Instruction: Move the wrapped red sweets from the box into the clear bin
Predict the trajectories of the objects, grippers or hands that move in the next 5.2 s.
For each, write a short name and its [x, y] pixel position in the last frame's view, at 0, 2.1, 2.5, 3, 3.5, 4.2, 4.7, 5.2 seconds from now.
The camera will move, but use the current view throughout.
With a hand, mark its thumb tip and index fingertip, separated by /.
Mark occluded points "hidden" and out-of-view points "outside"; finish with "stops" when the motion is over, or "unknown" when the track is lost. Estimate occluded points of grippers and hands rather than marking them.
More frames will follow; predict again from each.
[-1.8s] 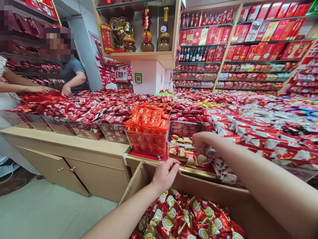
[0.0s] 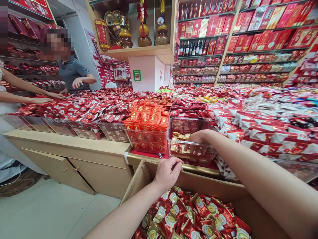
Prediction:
red and gold wrapped sweet: hidden hidden [197, 174] [201, 181] [203, 176] [203, 171] [179, 122] hidden
red and gold wrapped sweet: hidden hidden [187, 174] [188, 170] [186, 172] [184, 172] [164, 150] [166, 157]
left hand: [181, 163]/[184, 164] [182, 167]/[185, 167] [199, 184]/[197, 166] [197, 179]/[196, 169] [201, 182]/[202, 175] [201, 179]/[190, 177] [174, 153]/[168, 153] [175, 159]/[172, 157]
right hand: [186, 153]/[187, 153] [204, 227]/[202, 225] [200, 181]/[204, 182] [209, 169]/[208, 169] [212, 169]/[208, 167] [205, 174]/[201, 168] [183, 122]/[184, 114] unknown

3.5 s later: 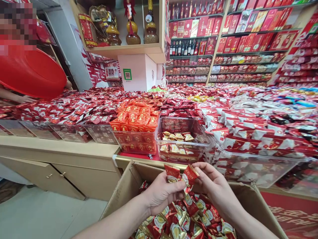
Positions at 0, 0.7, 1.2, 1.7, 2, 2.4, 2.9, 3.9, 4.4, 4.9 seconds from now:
red and gold wrapped sweet: [189, 177] [189, 172] [168, 123] hidden hidden hidden hidden hidden hidden hidden
red and gold wrapped sweet: [172, 175] [170, 174] [152, 152] [154, 159] [157, 153] [154, 157] [167, 158] [165, 164] [164, 165] [170, 161]
left hand: [186, 184]/[188, 176] [186, 181]/[177, 179] [161, 155]/[157, 155] [163, 161]/[160, 158] [162, 158]/[159, 157] [162, 158]/[161, 157] [164, 162]/[165, 167] unknown
right hand: [197, 170]/[194, 168] [190, 176]/[188, 169] [171, 122]/[173, 114] unknown

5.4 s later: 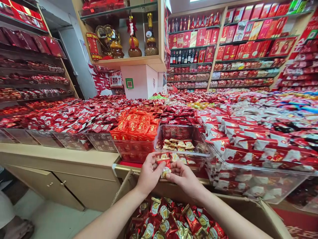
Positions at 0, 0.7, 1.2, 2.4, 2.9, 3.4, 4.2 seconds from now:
red and gold wrapped sweet: [164, 166] [165, 163] [167, 136] hidden hidden hidden hidden
left hand: [165, 163]/[161, 155] [152, 155]/[156, 157] [158, 159]/[160, 164] [165, 165]/[167, 169] [169, 170]/[168, 173] [169, 174]/[170, 175] [184, 196]/[183, 179]
right hand: [167, 175]/[170, 168] [171, 166]/[175, 167] [163, 135]/[165, 137] [169, 136]/[170, 137] outside/[171, 233] outside [183, 193]/[178, 187]

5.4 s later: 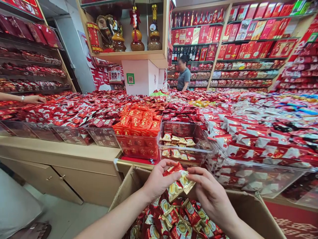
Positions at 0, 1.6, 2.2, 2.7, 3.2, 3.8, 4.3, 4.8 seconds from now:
red and gold wrapped sweet: [183, 178] [176, 172] hidden hidden hidden hidden hidden hidden
red and gold wrapped sweet: [173, 187] [158, 182] [159, 181] [158, 180] [158, 180] [158, 177] [160, 178] [162, 182]
left hand: [182, 174]/[177, 166] [167, 161]/[167, 159] [165, 162]/[165, 161] [165, 162]/[166, 161] [165, 162]/[166, 161] [163, 160]/[164, 159] [163, 159]/[165, 156] [165, 160]/[166, 158]
right hand: [197, 185]/[187, 179] [184, 186]/[181, 184] [166, 152]/[166, 153] unknown

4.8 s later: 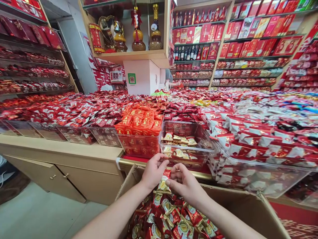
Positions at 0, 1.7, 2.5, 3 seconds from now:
left hand: [167, 159]/[167, 157] [169, 162]/[169, 162] [181, 221]/[183, 209] [167, 236]/[171, 218]
right hand: [167, 181]/[173, 176] [183, 140]/[184, 140] [192, 230]/[187, 229] outside

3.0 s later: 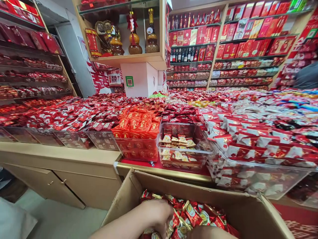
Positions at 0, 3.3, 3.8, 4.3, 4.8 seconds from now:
red and gold wrapped sweet: hidden [158, 190] [173, 176] stops
left hand: outside/[170, 224] [167, 175]/[175, 176] [173, 170]/[169, 172] [177, 173]/[173, 173] [174, 171]/[168, 175]
right hand: outside [177, 143]/[179, 143] [173, 184]/[177, 183] [175, 185]/[177, 183] [180, 183]/[179, 176]

